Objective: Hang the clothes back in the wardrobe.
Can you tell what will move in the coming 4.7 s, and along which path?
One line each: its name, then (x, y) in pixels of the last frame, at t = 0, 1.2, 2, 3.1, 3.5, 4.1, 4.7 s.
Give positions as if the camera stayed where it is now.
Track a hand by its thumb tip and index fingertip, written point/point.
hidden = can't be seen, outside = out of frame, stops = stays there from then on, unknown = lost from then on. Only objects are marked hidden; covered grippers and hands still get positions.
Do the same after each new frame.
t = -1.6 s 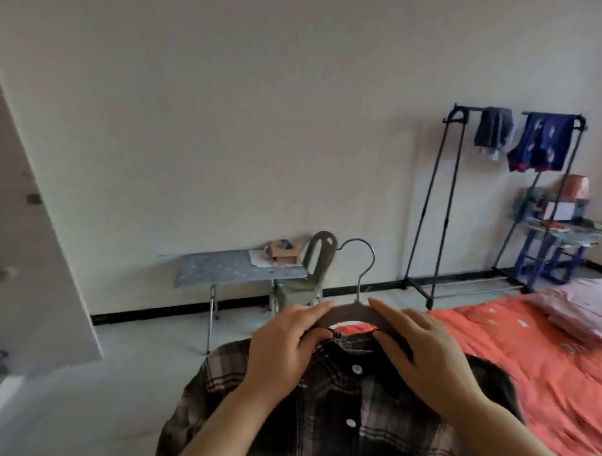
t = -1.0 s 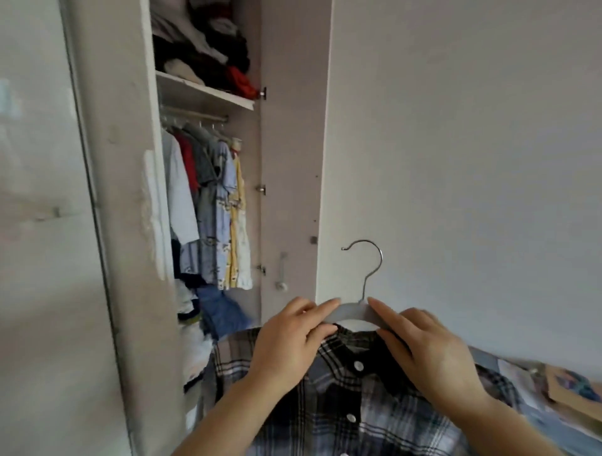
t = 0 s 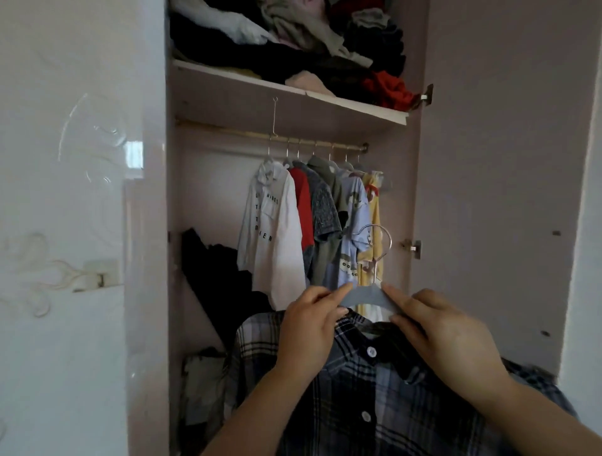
dark plaid shirt on a hanger: (372, 404) (267, 201) (262, 204) (272, 250) (272, 250) hidden hidden
left hand: (343, 305)/(345, 273) (244, 178)/(239, 164) (241, 195)/(237, 182) (276, 373)/(266, 358) outside unknown
right hand: (395, 320)/(385, 288) (271, 161)/(265, 158) (258, 174)/(255, 163) (302, 371)/(290, 352) outside unknown

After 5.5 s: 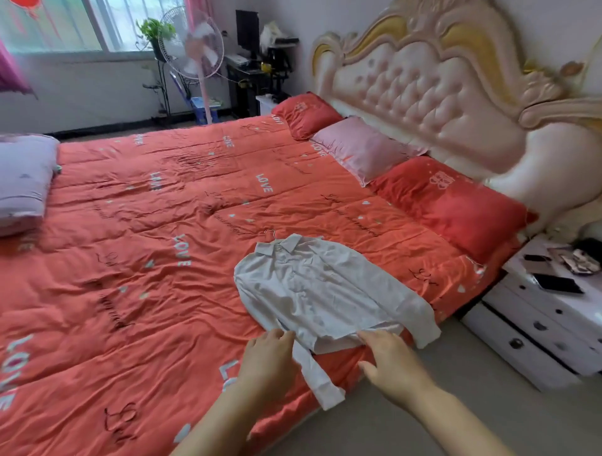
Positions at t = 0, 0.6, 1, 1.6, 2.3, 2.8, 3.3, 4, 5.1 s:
white collared shirt on a hanger: (325, 293) (325, 293) (325, 293) (303, 291) (248, 251) outside hidden hidden hidden
left hand: (300, 357)/(296, 326) (278, 261)/(269, 249) (276, 253)/(268, 249) (272, 266)/(264, 260) (201, 226)/(178, 204) unknown
right hand: (355, 356)/(353, 322) (307, 245)/(301, 236) (288, 237)/(284, 238) (280, 237)/(278, 238) (208, 221)/(194, 207) unknown

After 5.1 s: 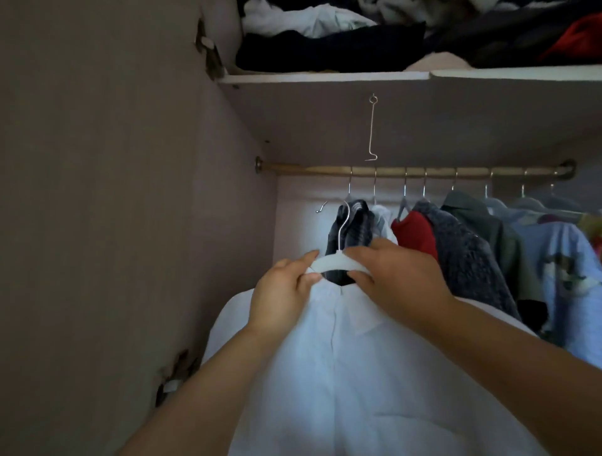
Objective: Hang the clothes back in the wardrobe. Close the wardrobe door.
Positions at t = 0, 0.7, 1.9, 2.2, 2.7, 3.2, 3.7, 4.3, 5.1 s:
white collared shirt on a hanger: (348, 386) (325, 251) (311, 344) (311, 344) (311, 344) (311, 344) (311, 344) (311, 344) hidden
white wardrobe door with left-side hinges: (94, 226) (94, 226) (94, 226) (94, 226) (94, 226) (94, 226) (94, 226) (92, 241) (221, 260)
left hand: (314, 271)/(317, 245) (300, 215)/(293, 196) (300, 296)/(290, 272) (324, 377)/(308, 333) outside/(314, 419) unknown
right hand: (344, 261)/(334, 238) (326, 178)/(323, 175) (331, 350)/(324, 326) outside/(354, 441) outside unknown

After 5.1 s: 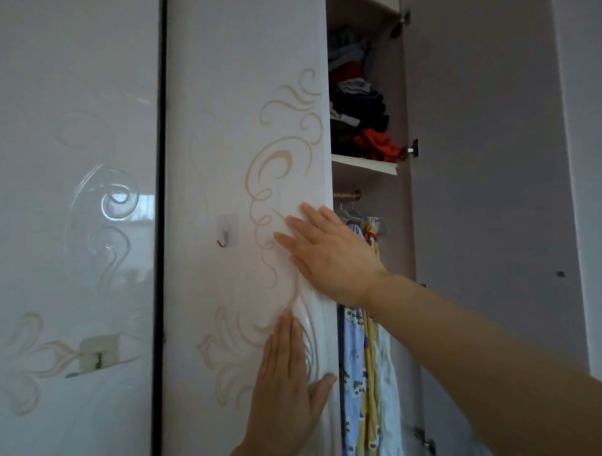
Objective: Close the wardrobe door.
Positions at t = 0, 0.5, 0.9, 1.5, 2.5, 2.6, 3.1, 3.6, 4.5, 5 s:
white wardrobe door with left-side hinges: (246, 254) (254, 256) (241, 254) (228, 254) hidden hidden hidden (226, 241) stops
white wardrobe door with right-side hinges: (494, 226) (494, 226) (494, 226) (494, 226) (494, 226) (494, 226) (536, 226) (534, 241) (382, 238) (372, 237)
left hand: (332, 369)/(295, 314) (353, 321)/(328, 294) (344, 317)/(325, 288) (320, 313)/(317, 291) (502, 275)/(497, 256) (536, 265)/(529, 245) (590, 237)/(574, 226) (517, 237)/(508, 228) (334, 245)/(338, 233) (325, 250)/(328, 235)
right hand: (288, 250)/(273, 221) (333, 260)/(314, 239) (325, 257)/(315, 246) (318, 271)/(311, 260) (553, 248)/(557, 225) (588, 249)/(594, 227) (584, 265)/(576, 251) (538, 278)/(528, 253) (339, 276)/(346, 260) (330, 275)/(337, 261)

